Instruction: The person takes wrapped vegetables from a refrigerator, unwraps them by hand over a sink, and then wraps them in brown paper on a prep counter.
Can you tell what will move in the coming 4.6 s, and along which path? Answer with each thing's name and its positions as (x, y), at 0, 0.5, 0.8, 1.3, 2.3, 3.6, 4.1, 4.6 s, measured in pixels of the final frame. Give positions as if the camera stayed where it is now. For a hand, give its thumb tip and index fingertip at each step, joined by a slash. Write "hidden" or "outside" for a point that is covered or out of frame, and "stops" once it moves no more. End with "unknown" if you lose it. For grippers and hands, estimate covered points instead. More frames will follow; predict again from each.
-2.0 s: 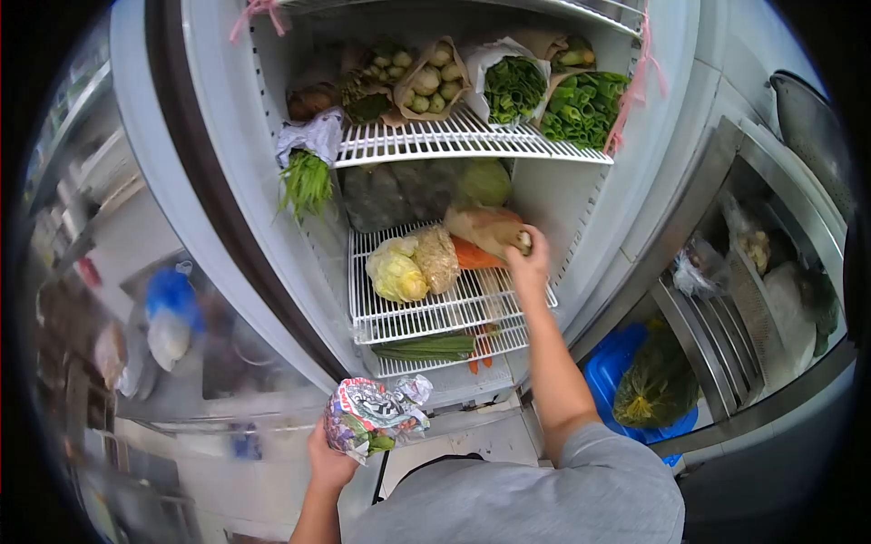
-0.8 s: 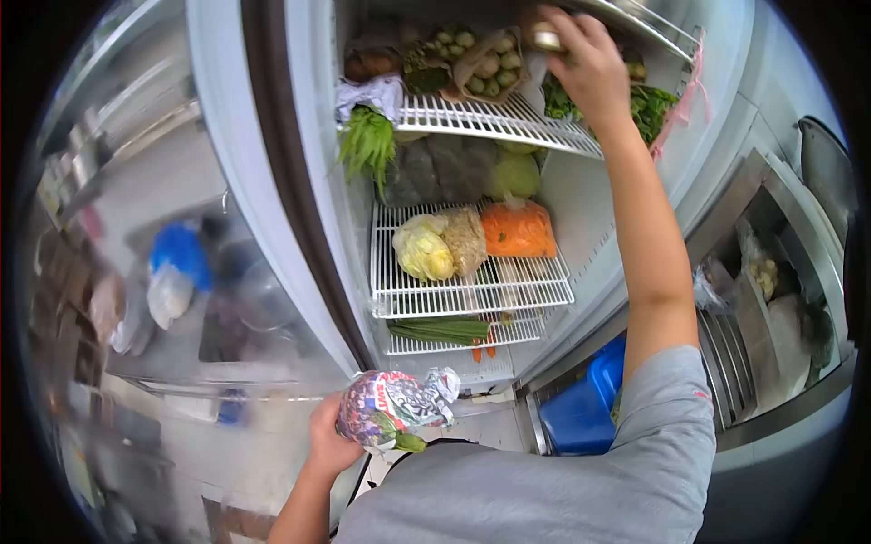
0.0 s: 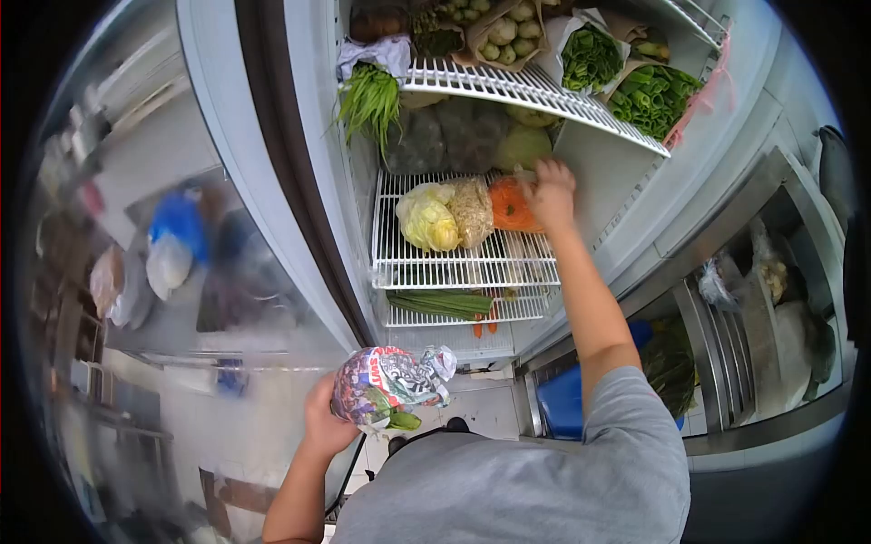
bag of orange carrots: (517, 205) (518, 187) (399, 193) (399, 193) (399, 193) (399, 193) hidden hidden
pale napa cabbage: (427, 218) (427, 218) (426, 212) (574, 175) (544, 217) (544, 217) hidden hidden
glass refrigerator door: (184, 292) (184, 292) (184, 292) (184, 292) (261, 543) (458, 305) stops
bunch of bok choy: (392, 411) (388, 406) (386, 415) (320, 504) hidden (305, 527) (185, 447) (151, 344)
printed newspaper wrapping: (389, 381) (391, 376) (387, 385) (287, 459) hidden (283, 507) (168, 438) (139, 340)
left hand: (376, 407)/(355, 376) (380, 398)/(359, 367) (376, 402)/(357, 370) (301, 471)/(297, 454) unknown
right hand: (527, 177)/(535, 163) (550, 167)/(546, 169) (419, 242)/(422, 207) (560, 191)/(595, 176) outside (338, 525)/(335, 517) (178, 456)/(181, 450) (150, 355)/(153, 353)

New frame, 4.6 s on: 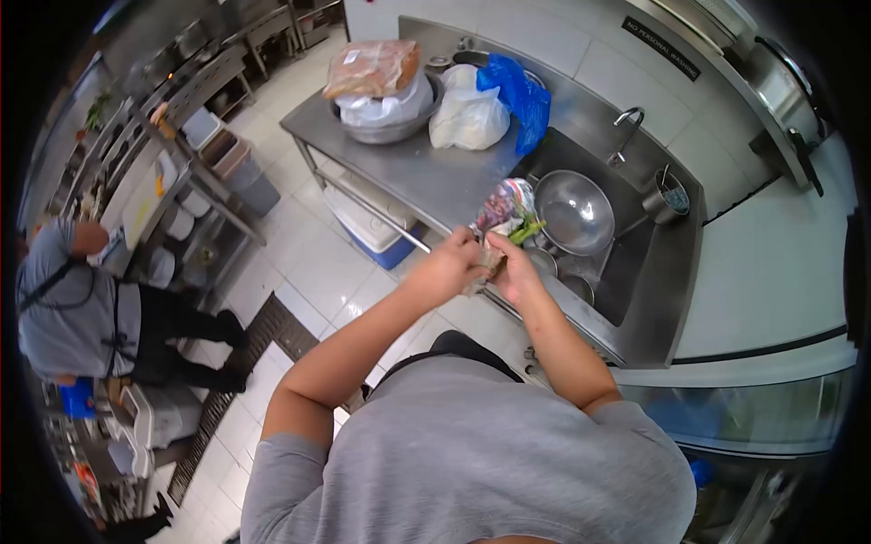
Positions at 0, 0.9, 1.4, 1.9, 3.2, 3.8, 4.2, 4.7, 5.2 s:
bunch of bok choy: (512, 228) (471, 126) (468, 140) (480, 159) (474, 148) (440, 143) (426, 149) (421, 146) (390, 143)
printed newspaper wrapping: (502, 212) (480, 104) (468, 113) (449, 137) (430, 142) (430, 142) (456, 143) (468, 130) (452, 96)
left hand: (484, 278)/(476, 260) (478, 135)/(475, 134) (462, 128)/(471, 155) (440, 107)/(439, 118) (474, 130)/(468, 140) (429, 130)/(450, 141) (414, 129)/(442, 140) (400, 131)/(434, 139) (372, 141)/(397, 143)
right hand: (491, 235)/(483, 230) (474, 131)/(476, 133) (465, 144)/(460, 151) (486, 156)/(468, 157) (492, 140)/(473, 146) (461, 139)/(457, 136) (454, 146)/(453, 144) (460, 144)/(460, 142) (418, 154)/(418, 130)

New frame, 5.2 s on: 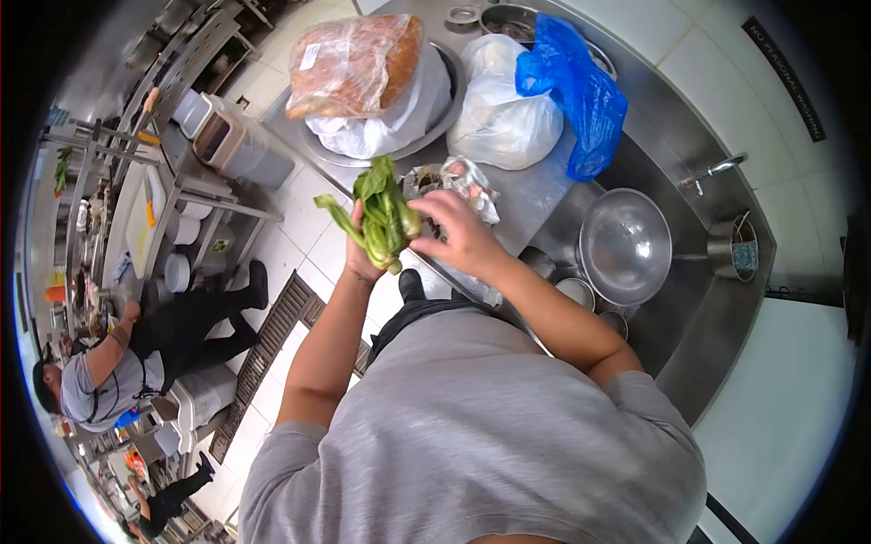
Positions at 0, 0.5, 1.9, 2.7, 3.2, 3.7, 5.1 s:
bunch of bok choy: (378, 215) (392, 209) (282, 317) (221, 444) (240, 493) (235, 513) (207, 529)
printed newspaper wrapping: (464, 190) (464, 190) (512, 248) (236, 277) (191, 427) (161, 461) hidden
left hand: (355, 201)/(393, 192) (382, 197)/(415, 190) (260, 321)/(287, 290) (212, 452)/(212, 429) (239, 503)/(235, 487) (235, 522)/(231, 509) (203, 535)/(203, 526)
right hand: (416, 248)/(415, 205) (424, 249)/(427, 238) (523, 249)/(516, 240) (243, 249)/(238, 247) (195, 408)/(193, 412) (158, 448)/(159, 450) (209, 529)/(213, 528)

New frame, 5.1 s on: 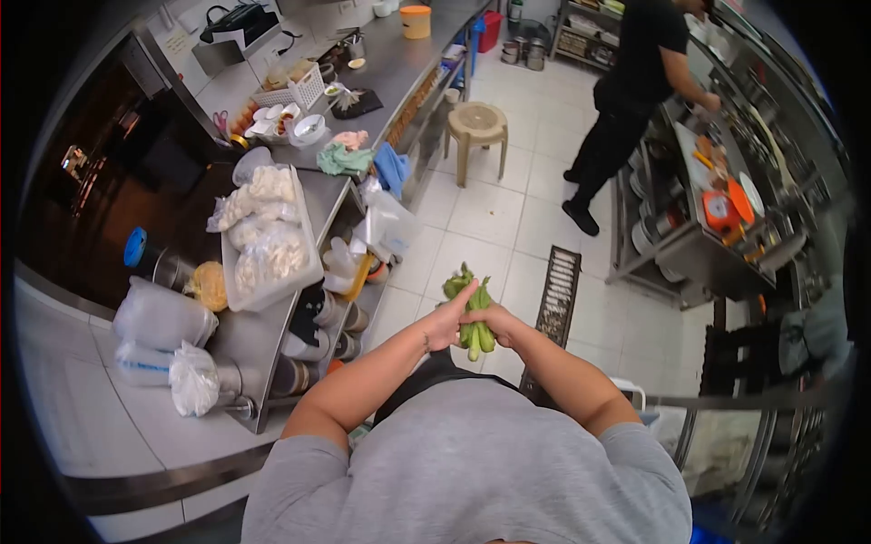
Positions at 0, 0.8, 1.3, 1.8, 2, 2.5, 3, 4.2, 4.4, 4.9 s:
bunch of bok choy: (471, 311) (548, 80) (510, 26) (548, 36) (553, 37) (550, 31) (530, 27) (508, 1) outside outside
pink and green cleaning cloths: (346, 154) (344, 153) (398, 77) (409, 49) (419, 69) stops
flat brown paper bag: hidden hidden hidden hidden hidden hidden hidden (498, 25) (475, 13) (481, 7)
left hand: (477, 280)/(491, 301) (365, 143)/(351, 132) (412, 66)/(400, 61) (440, 39)/(431, 31) (470, 48)/(464, 39) (477, 67)/(473, 62) (466, 64)/(456, 70) (487, 19)/(484, 22) (464, 8)/(456, 9) outside
right hand: (462, 319)/(461, 300) (554, 92)/(540, 92) (517, 32)/(506, 36) (552, 41)/(541, 45) (558, 41)/(547, 45) (555, 33)/(544, 38) (533, 23)/(525, 30) (517, 9)/(506, 14) (511, 2)/(499, 5) outside

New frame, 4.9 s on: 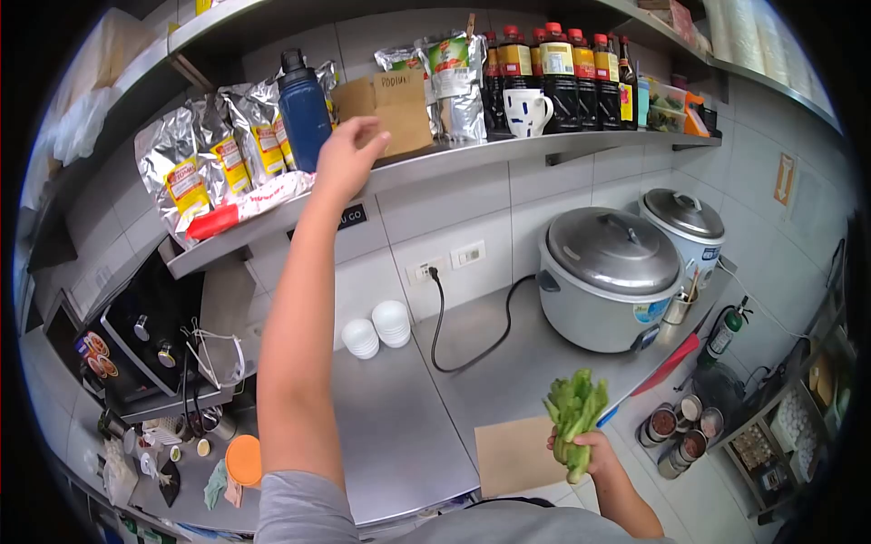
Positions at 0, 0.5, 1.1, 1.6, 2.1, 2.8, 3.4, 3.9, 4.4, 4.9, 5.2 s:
bunch of bok choy: (576, 422) (523, 396) (527, 393) (527, 393) (527, 393) (527, 393) hidden hidden hidden hidden hidden
black smartphone: hidden hidden (422, 146) (462, 303) (492, 360) hidden hidden hidden hidden hidden hidden
left hand: (387, 141)/(373, 131) (399, 168)/(390, 151) (411, 158)/(425, 142) (432, 295)/(485, 287) (466, 347)/(505, 365) unknown
right hand: (575, 442)/(556, 425) (513, 417)/(505, 377) (522, 389)/(511, 374) (525, 388)/(515, 380) (546, 371)/(542, 315) (528, 396)/(528, 354) (523, 391)/(542, 343) (523, 385)/(545, 336) (522, 386)/(545, 337) (517, 387)/(533, 359) (518, 386)/(533, 358)

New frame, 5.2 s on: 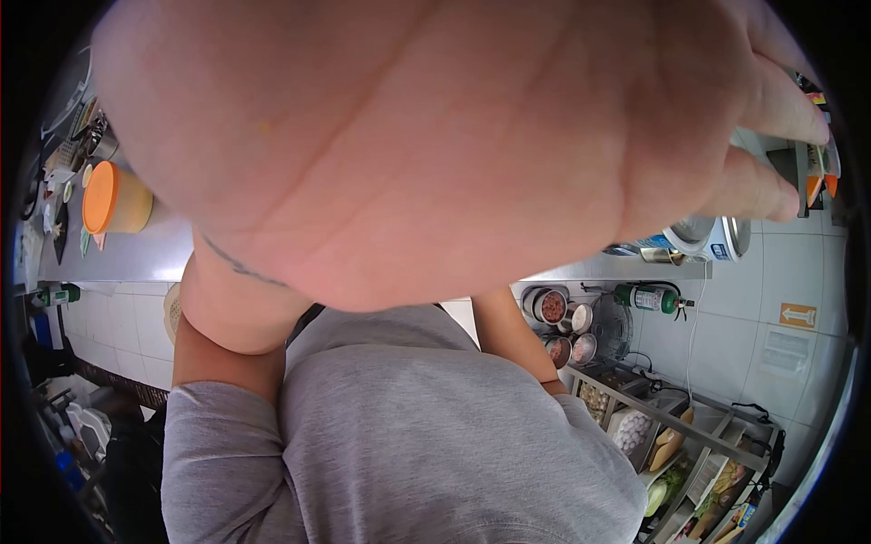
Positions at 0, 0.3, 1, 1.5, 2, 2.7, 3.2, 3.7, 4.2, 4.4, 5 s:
right hand: (445, 189)/(495, 166) (445, 189)/(501, 160) (473, 204)/(525, 178) (505, 247)/(558, 232) (526, 259)/(553, 244) (539, 281)/(546, 254) (533, 278)/(532, 254) (535, 275)/(531, 253) (532, 272)/(528, 251) (526, 271)/(520, 249) (535, 284)/(527, 262)

